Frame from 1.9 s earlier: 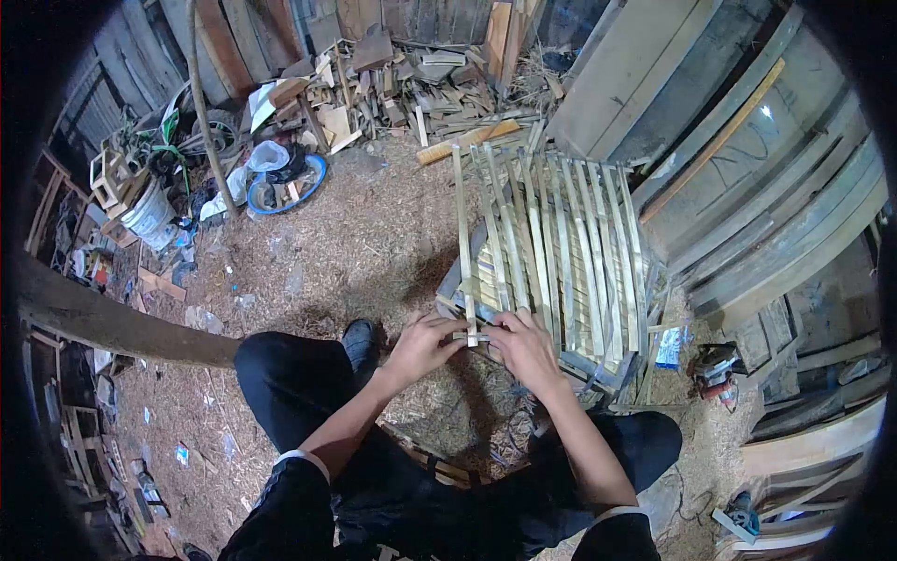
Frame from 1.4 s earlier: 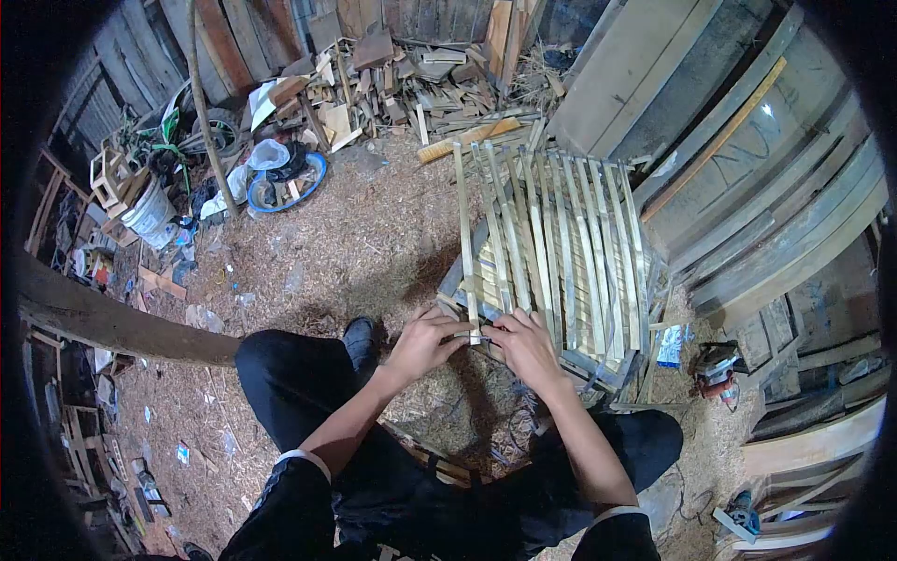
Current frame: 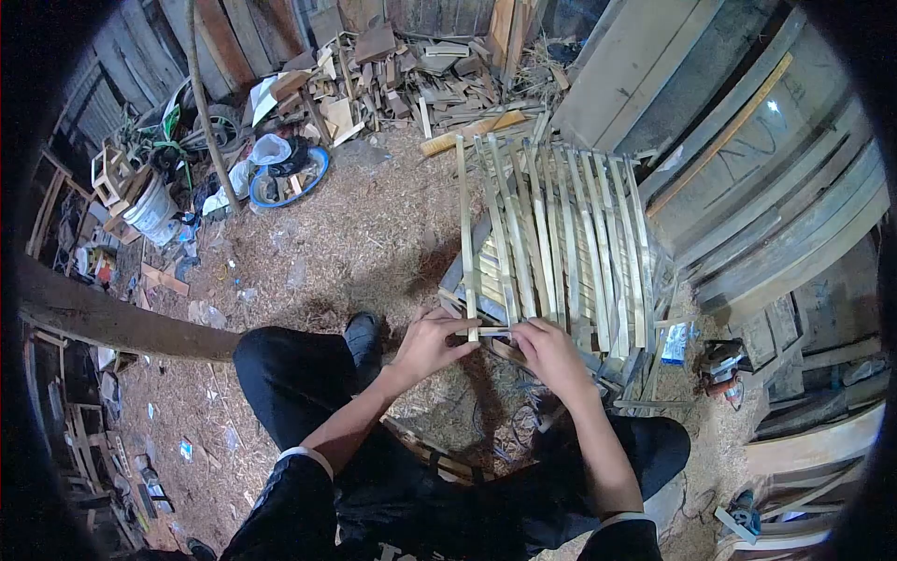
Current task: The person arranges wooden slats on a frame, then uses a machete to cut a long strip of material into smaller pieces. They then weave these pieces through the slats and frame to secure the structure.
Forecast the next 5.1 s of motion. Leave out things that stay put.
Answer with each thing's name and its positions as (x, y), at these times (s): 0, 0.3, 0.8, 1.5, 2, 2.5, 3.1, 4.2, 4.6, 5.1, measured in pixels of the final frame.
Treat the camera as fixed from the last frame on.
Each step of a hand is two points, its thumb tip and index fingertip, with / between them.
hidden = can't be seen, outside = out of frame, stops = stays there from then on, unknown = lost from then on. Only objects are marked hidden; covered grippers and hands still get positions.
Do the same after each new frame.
thin grey tying strip: (491, 334) (489, 334) (486, 337) (477, 334) (473, 331) (465, 324) (461, 325) (472, 334) (475, 340) (477, 342)
left hand: (475, 347)/(476, 321) (472, 350)/(475, 320) (463, 339)/(464, 323) (454, 332)/(460, 307) (463, 330)/(463, 320) (446, 321)/(447, 313) (443, 324)/(446, 314) (452, 335)/(455, 319) (474, 345)/(478, 339) (473, 344)/(479, 339)
right hand: (519, 337)/(517, 329) (511, 341)/(511, 338) (507, 348)/(509, 344) (513, 324)/(508, 318) (482, 333)/(483, 328) (486, 337)/(483, 328) (489, 340)/(484, 329) (491, 344)/(490, 335) (487, 347)/(488, 343) (486, 349)/(486, 338)

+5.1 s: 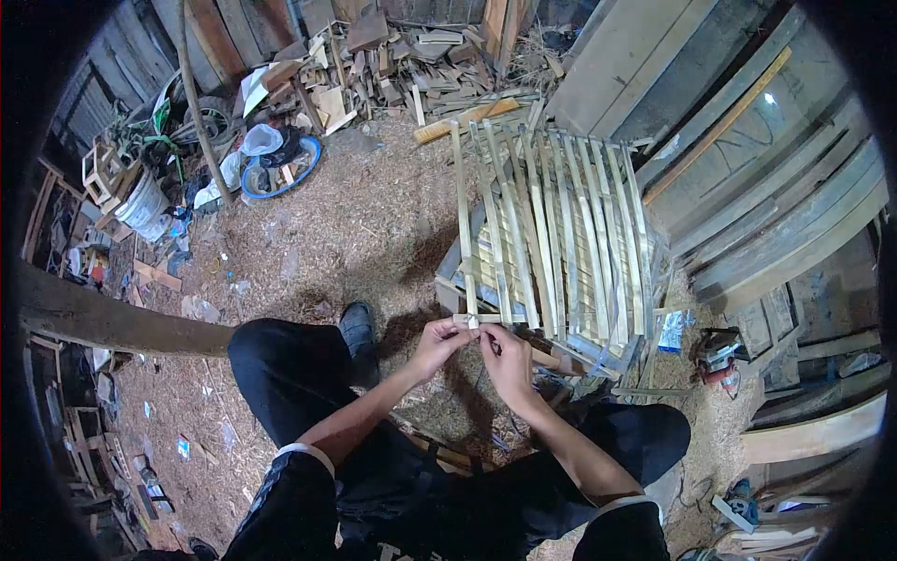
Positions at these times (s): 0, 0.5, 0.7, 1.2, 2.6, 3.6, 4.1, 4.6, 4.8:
thin grey tying strip: (475, 330) (460, 349) (462, 349) (474, 326) (475, 318) (484, 296) (493, 295) (488, 290) (486, 290)
left hand: (471, 332)/(477, 327) (470, 336)/(476, 330) (470, 338)/(477, 331) (457, 318)/(463, 313) (452, 295)/(436, 303) (473, 303)/(486, 291) (483, 306)/(490, 292) (482, 299)/(473, 287) (482, 297)/(472, 288)
right hand: (484, 337)/(484, 325) (478, 342)/(483, 326) (483, 340)/(485, 329) (491, 341)/(496, 338) (503, 330)/(511, 324) (504, 293)/(499, 279) (504, 291)/(504, 284) (494, 299)/(490, 290) (489, 301)/(491, 286)

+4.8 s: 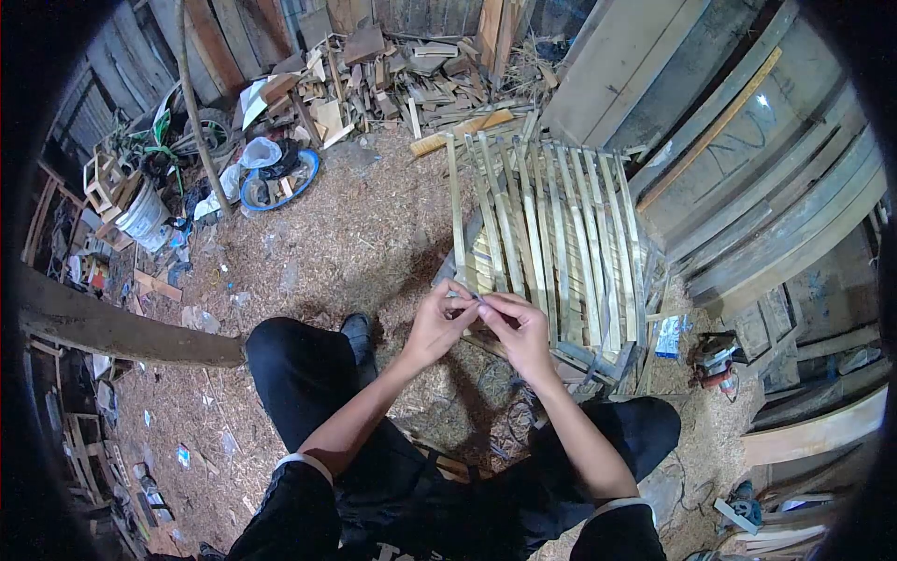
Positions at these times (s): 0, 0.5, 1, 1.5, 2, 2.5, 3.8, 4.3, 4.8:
thin grey tying strip: (479, 300) (484, 298) (475, 309) (473, 324) (467, 297) (450, 312) (489, 305) (480, 315) (475, 316)
left hand: (476, 307)/(466, 298) (479, 308)/(471, 299) (472, 307)/(475, 306) (470, 303)/(476, 309) (456, 285)/(464, 288) (416, 280)/(419, 283) (450, 335)/(441, 320) (453, 346)/(451, 339) (455, 349)/(452, 342)
right hand: (483, 311)/(485, 296) (489, 300)/(483, 304) (484, 312)/(480, 308) (485, 320)/(481, 305) (474, 323)/(468, 310) (513, 314)/(513, 332) (498, 288)/(513, 265) (507, 284)/(505, 276) (498, 279)/(496, 271)

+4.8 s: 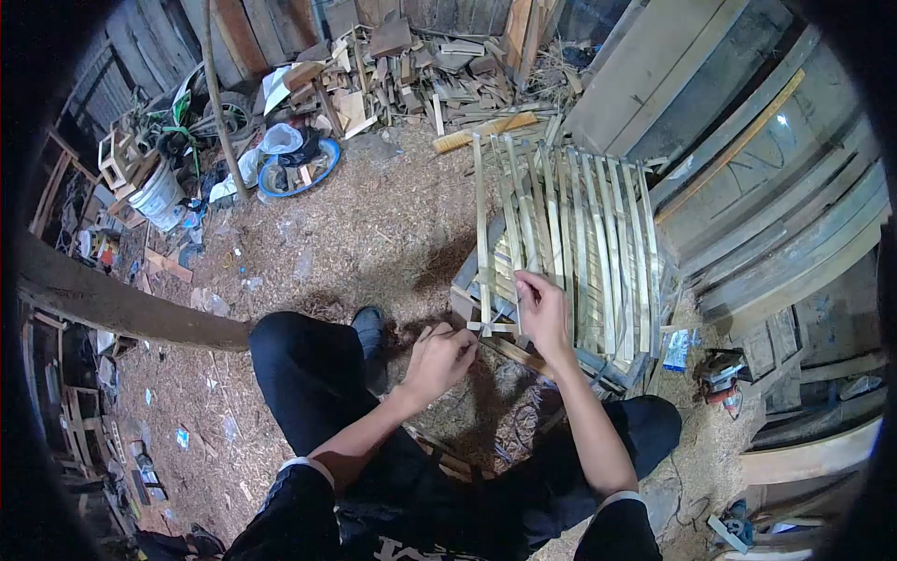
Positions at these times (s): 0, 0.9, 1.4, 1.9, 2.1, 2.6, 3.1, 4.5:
thin grey tying strip: (495, 317) (494, 317) (491, 326) (484, 341) (482, 338) (487, 330) stops
left hand: (472, 349)/(470, 341) (474, 347)/(470, 342) (472, 345)/(468, 340) (482, 340)/(478, 310) (479, 336)/(478, 312) (479, 332)/(484, 323) (480, 330)/(485, 332) (455, 353)/(450, 355)
right hand: (520, 281)/(519, 273) (506, 306)/(506, 297) (519, 301)/(518, 294) (496, 312)/(497, 307) (496, 317)/(497, 311) (497, 319)/(495, 311) (506, 324)/(507, 315) (512, 306)/(528, 308)

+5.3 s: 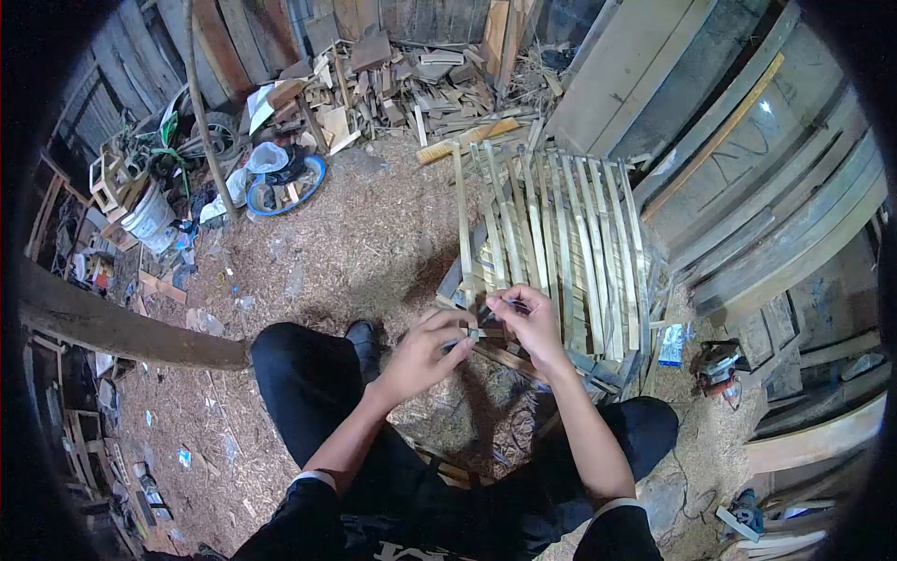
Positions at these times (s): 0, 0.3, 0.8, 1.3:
left hand: (474, 346)/(469, 342) (468, 313)/(475, 315) (458, 322)/(452, 297) (467, 335)/(458, 309)
right hand: (490, 300)/(498, 307) (483, 304)/(484, 299) (497, 291)/(495, 285) (493, 306)/(489, 300)

